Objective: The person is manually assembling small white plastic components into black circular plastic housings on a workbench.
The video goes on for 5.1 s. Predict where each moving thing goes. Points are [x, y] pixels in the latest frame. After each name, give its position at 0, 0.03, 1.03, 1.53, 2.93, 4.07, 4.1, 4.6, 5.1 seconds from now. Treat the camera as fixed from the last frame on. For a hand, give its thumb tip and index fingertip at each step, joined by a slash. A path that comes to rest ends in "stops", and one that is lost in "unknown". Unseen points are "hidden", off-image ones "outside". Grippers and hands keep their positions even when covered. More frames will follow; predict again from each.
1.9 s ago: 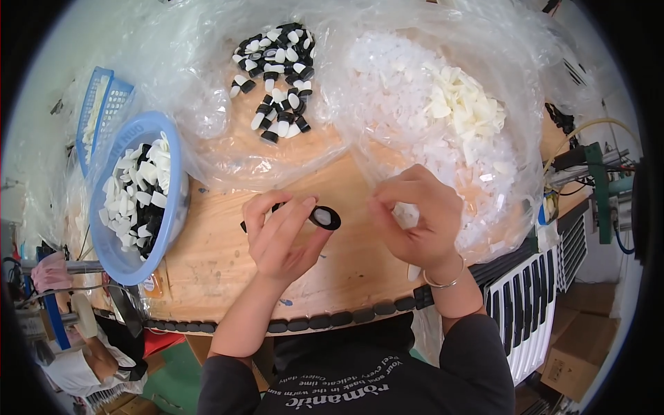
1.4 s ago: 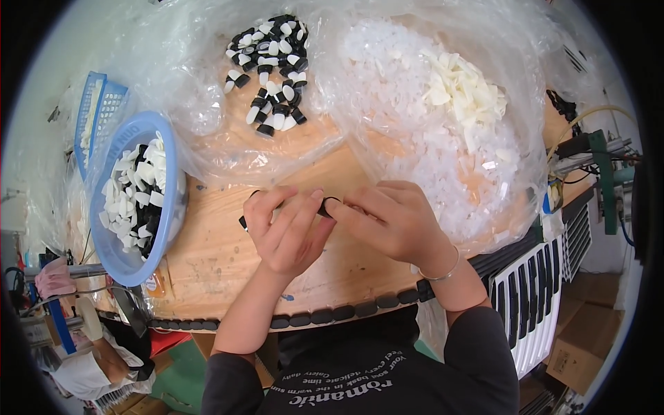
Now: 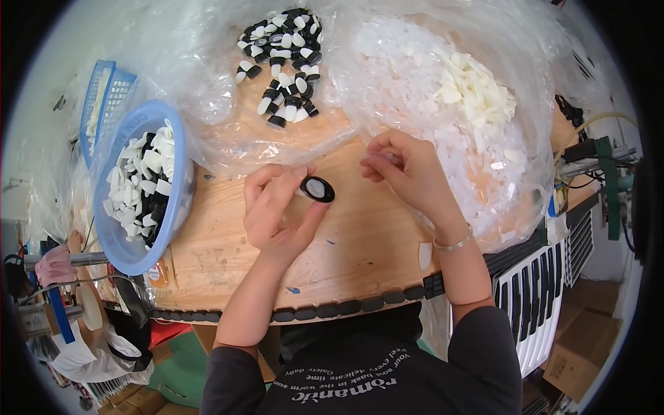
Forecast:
black oval housing with white insert: [317, 189] [318, 192] [318, 180] [338, 190] [339, 194] [336, 188] [336, 189] [310, 163] [307, 159]
white plastic tip: [425, 255] [425, 255] [425, 255] [425, 255] [425, 255] [425, 255] [425, 255] [425, 255] [387, 238]
left hand: [324, 192]/[307, 166] [324, 194]/[307, 168] [324, 191]/[307, 162] [338, 198]/[327, 171] [342, 201]/[328, 174] [337, 197]/[326, 169] [338, 198]/[328, 170] [323, 180]/[309, 153] [315, 172]/[292, 147]
right hand: [369, 158]/[368, 158] [370, 159]/[369, 158] [373, 165]/[363, 142] [348, 188]/[346, 147] [341, 197]/[329, 181] [338, 188]/[328, 177] [338, 190]/[329, 179] [410, 174]/[416, 168] [411, 256]/[416, 248]

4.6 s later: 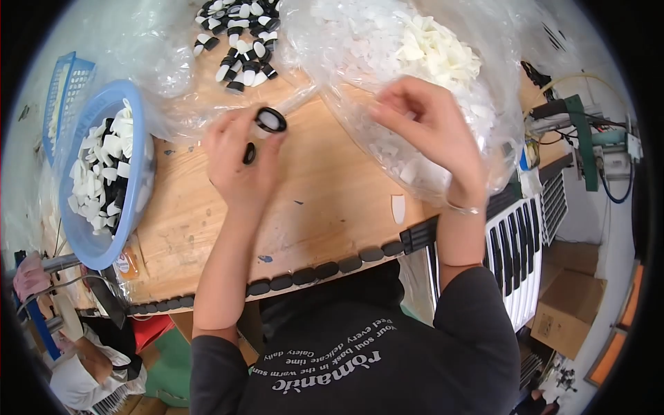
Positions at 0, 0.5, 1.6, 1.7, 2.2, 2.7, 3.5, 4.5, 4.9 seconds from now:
black oval housing with white insert: [271, 120] [268, 116] [321, 125] [324, 127] [331, 128] [341, 140] [237, 115] [286, 134] [306, 144]
white plastic tip: [398, 209] [356, 196] [331, 195] stops
left hand: [285, 138]/[270, 108] [276, 130]/[251, 104] [323, 143]/[306, 112] [327, 145]/[310, 116] [335, 148]/[320, 116] [342, 158]/[327, 123] [251, 134]/[228, 102] [291, 147]/[277, 116] [306, 157]/[299, 128]
right hand: [376, 123]/[381, 118] [384, 214]/[388, 205] [328, 144]/[330, 139] [326, 145]/[325, 135] [324, 139]/[311, 112] [320, 147]/[311, 121] [305, 158]/[311, 149] [334, 92]/[336, 92] [318, 136]/[320, 135]

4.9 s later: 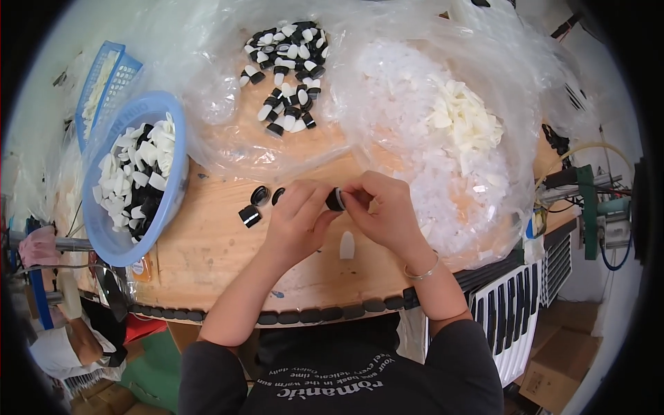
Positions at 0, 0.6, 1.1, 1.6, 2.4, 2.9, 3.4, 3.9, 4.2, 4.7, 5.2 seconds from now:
black oval housing with white insert: [335, 199] [337, 202] [344, 181] [339, 186] hidden hidden hidden hidden hidden hidden hidden
black oval housing: [278, 196] [278, 196] hidden hidden hidden [315, 188] [329, 202] [329, 206] [322, 205] [334, 189] [334, 191]
white plastic tip: [347, 245] [347, 245] [347, 245] [347, 245] [347, 245] [337, 233] [337, 202] [341, 204] [338, 208] [349, 189] [350, 190]
left hand: [333, 210]/[331, 185] [336, 214]/[339, 185] [312, 187]/[315, 188] [317, 190]/[317, 188] [278, 201]/[276, 197] [311, 193]/[309, 188] [325, 210]/[329, 191] [330, 215]/[328, 192] [329, 213]/[326, 190] [322, 196]/[321, 190] [323, 197]/[323, 193]
right hand: [347, 193]/[349, 193] [336, 199]/[333, 189] [344, 186]/[338, 173] [337, 193]/[333, 182] [353, 238]/[369, 226] [340, 235]/[341, 227] [349, 204]/[345, 199] [345, 210]/[338, 200] [334, 212]/[329, 201] [339, 192]/[332, 181] [339, 197]/[350, 168]

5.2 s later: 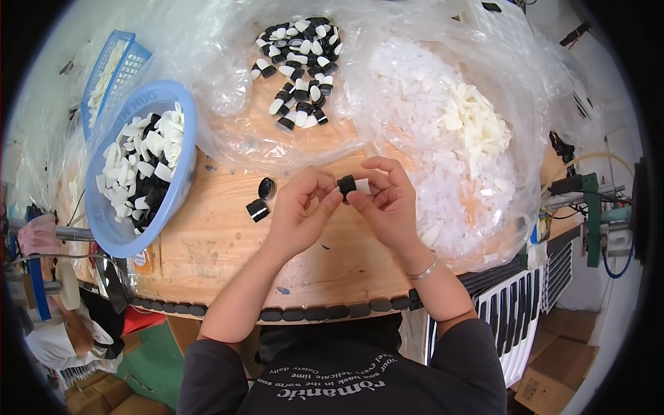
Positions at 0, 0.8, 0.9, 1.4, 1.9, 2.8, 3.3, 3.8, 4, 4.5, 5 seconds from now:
black oval housing: [347, 187] [349, 195] [348, 198] [346, 202] [350, 202] [353, 192] [342, 197] [319, 176] [332, 181] [340, 188] [342, 191]
white plastic tip: [362, 187] [356, 194] [356, 196] [356, 199] [360, 199] [359, 190] [341, 183] [322, 176] [335, 181] [342, 187] [343, 190]
left hand: [334, 193]/[334, 189] [333, 194]/[338, 191] [335, 195]/[339, 194] [333, 203]/[338, 193] [334, 206]/[337, 197] [335, 202]/[340, 182] [338, 202]/[335, 178] [318, 187]/[310, 159] [329, 190]/[325, 162] [339, 197]/[334, 169] [341, 203]/[334, 175]
right hand: [351, 193]/[362, 165] [349, 205]/[359, 193] [349, 207]/[358, 193] [348, 211]/[358, 197] [349, 213]/[356, 197] [349, 206]/[356, 198] [339, 210]/[347, 201] [415, 156]/[418, 145] [415, 159]/[415, 152] [363, 187]/[373, 182] [350, 198]/[353, 197]

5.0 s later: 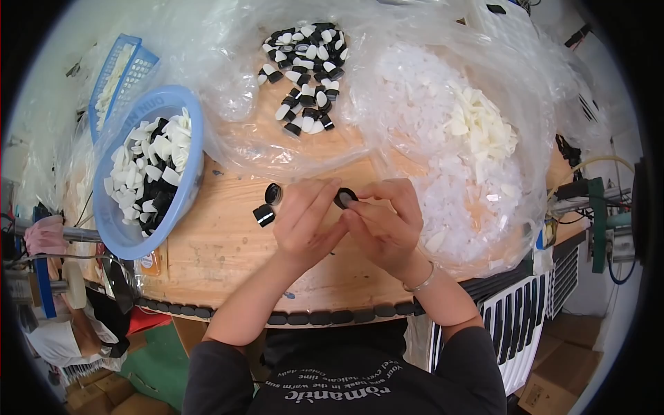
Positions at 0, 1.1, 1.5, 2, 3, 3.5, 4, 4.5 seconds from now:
black oval housing: [345, 198] [348, 206] [325, 186] [294, 166] [380, 214] [375, 214] [353, 188] [348, 187]
white plastic tip: [345, 198] [330, 189] [324, 185] [293, 166] hidden hidden hidden hidden
left hand: [344, 210]/[337, 182] [349, 213]/[344, 185] [327, 199]/[322, 171] [302, 178]/[287, 148] [377, 228]/[380, 203] [372, 225]/[374, 201] [355, 203]/[346, 173] [348, 202]/[339, 176]
right hand: [353, 205]/[356, 204] [347, 204]/[340, 195] [365, 186]/[359, 175] [422, 183]/[420, 170] [435, 148]/[434, 144] [442, 143]/[442, 143] [448, 142]/[448, 140] [450, 150]/[450, 148]

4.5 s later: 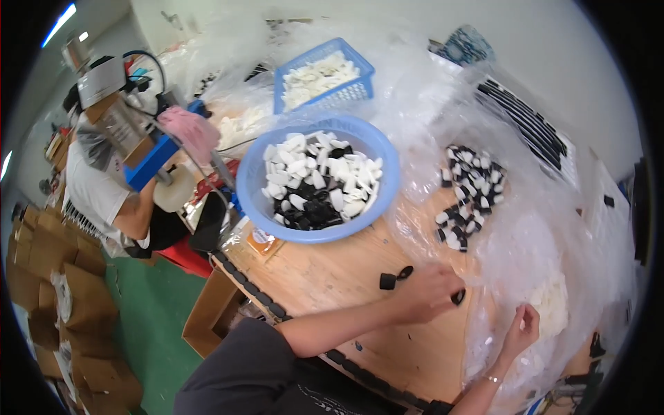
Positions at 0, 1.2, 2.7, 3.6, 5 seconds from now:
black oval housing: [458, 297] [420, 243] [448, 282] [449, 298] [448, 295]
white plastic tip: hidden [421, 244] [448, 282] hidden hidden
left hand: [449, 306]/[459, 287] [422, 257]/[424, 232] [440, 292]/[454, 273] [443, 306]/[459, 287] [439, 304]/[458, 287]
right hand: [522, 307]/[523, 305] [495, 300]/[499, 298] [520, 271]/[523, 265] [452, 300]/[457, 286] [446, 300]/[450, 285]

